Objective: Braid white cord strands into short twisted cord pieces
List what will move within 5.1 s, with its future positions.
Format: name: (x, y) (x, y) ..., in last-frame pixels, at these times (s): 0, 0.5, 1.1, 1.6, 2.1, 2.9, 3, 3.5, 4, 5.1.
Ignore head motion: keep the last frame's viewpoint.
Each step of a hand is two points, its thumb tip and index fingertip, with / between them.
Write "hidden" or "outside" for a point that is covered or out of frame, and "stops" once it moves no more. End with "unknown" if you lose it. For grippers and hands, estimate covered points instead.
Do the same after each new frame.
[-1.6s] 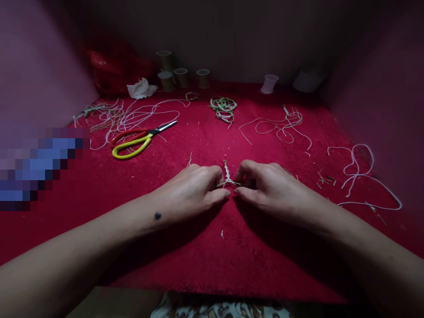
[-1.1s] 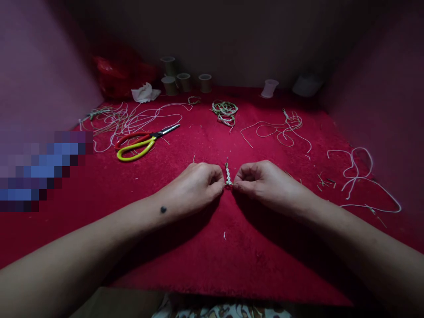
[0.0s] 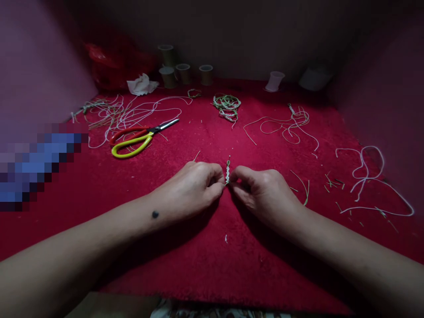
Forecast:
left hand: (224, 183)/(217, 194) (209, 176)/(211, 176) (225, 180)/(224, 187) (231, 178)/(229, 185) (233, 182)/(230, 185) (228, 190)/(229, 190) (225, 191)/(229, 191) (224, 186)/(230, 190) (223, 188)/(228, 194) (222, 189)/(227, 193)
right hand: (234, 186)/(232, 188) (235, 186)/(233, 188) (235, 186)/(234, 185) (236, 185)/(237, 190) (235, 186)/(241, 192) (237, 185)/(242, 193) (237, 186)/(242, 193) (237, 183)/(237, 193) (238, 187)/(235, 196) (242, 189)/(247, 195)

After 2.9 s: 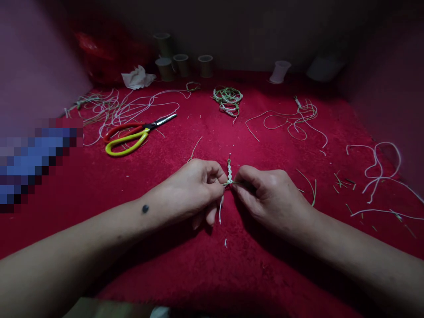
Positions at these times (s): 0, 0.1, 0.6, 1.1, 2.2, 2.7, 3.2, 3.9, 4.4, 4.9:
left hand: (228, 191)/(229, 191) (225, 192)/(229, 192) (224, 186)/(231, 191) (222, 188)/(228, 195) (221, 189)/(227, 194) (222, 187)/(229, 187) (223, 186)/(230, 184) (221, 189)/(229, 187) (229, 192)/(228, 185) (213, 196)/(207, 204)
right hand: (238, 185)/(243, 194) (238, 187)/(244, 194) (238, 184)/(237, 193) (239, 187)/(236, 197) (244, 190)/(248, 196) (246, 191)/(253, 195) (246, 191)/(253, 196) (245, 189)/(242, 192) (248, 189)/(242, 185) (247, 193)/(242, 191)

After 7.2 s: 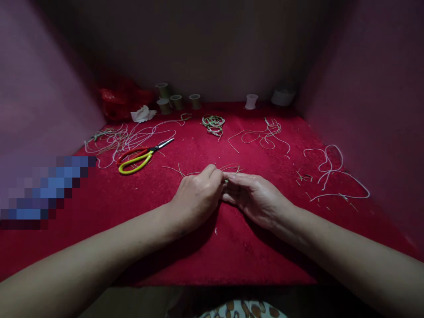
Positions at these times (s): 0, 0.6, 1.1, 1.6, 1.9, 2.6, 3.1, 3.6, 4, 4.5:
left hand: (222, 184)/(218, 187) (219, 190)/(218, 195) (220, 194)/(220, 198) (221, 185)/(221, 189) (221, 185)/(221, 189) (220, 185)/(221, 189) (220, 183)/(223, 188) (223, 185)/(223, 188) (226, 183)/(226, 187) (230, 184)/(228, 185)
right hand: (228, 178)/(223, 178) (250, 160)/(250, 164) (263, 149)/(263, 141) (246, 189)/(248, 191) (247, 187)/(248, 192) (246, 189)/(230, 190) (235, 193)/(231, 192) (235, 176)/(231, 181) (232, 178)/(232, 182) (230, 179)/(229, 180)

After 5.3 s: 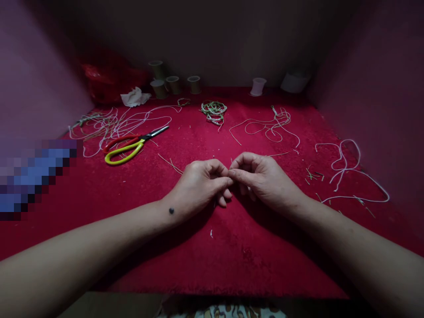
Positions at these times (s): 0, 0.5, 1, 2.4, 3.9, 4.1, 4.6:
right hand: (228, 172)/(232, 173) (233, 178)/(237, 168) (237, 175)/(229, 176) (239, 169)/(236, 171) (235, 179)/(235, 182) stops

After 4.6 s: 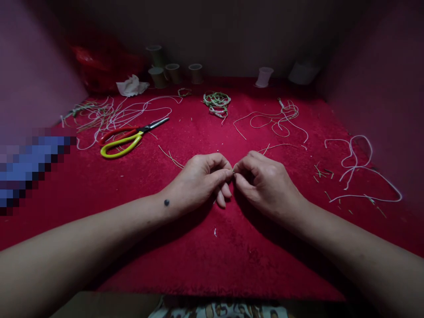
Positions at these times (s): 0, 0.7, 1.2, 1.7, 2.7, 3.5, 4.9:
short white and green braided cord with loose strands: (233, 171) (230, 176) (227, 177) (226, 175) (226, 176) (222, 169) (222, 176)
left hand: (234, 173)/(233, 178) (227, 180)/(229, 184) (223, 181)/(233, 180) (230, 188)/(228, 175) (225, 181)/(228, 179) (226, 175)/(226, 165) (214, 179)/(213, 184)
right hand: (240, 175)/(237, 178) (253, 171)/(251, 176) (253, 169)/(253, 171) (252, 169)/(252, 172) (256, 164)/(250, 157) (229, 181)/(220, 164) (232, 185)/(221, 176)

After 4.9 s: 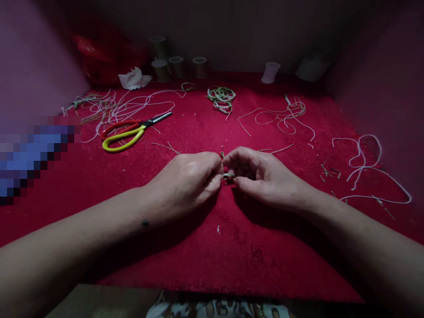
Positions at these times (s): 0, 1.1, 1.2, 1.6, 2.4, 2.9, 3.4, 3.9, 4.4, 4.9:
short white and green braided cord with loose strands: (226, 172) (227, 166) (228, 166) stops
left hand: (217, 176)/(216, 180) (227, 176)/(228, 163) (228, 175)/(228, 160) (229, 172)/(228, 158) (228, 171)/(226, 154) (225, 170)/(228, 157) (227, 171)/(227, 172) stops
right hand: (235, 182)/(225, 172) (229, 169)/(228, 174) (228, 168)/(228, 173) (233, 167)/(234, 160) (237, 169)/(228, 172) (233, 170)/(227, 174) (233, 167)/(232, 172) (234, 167)/(234, 167) stops

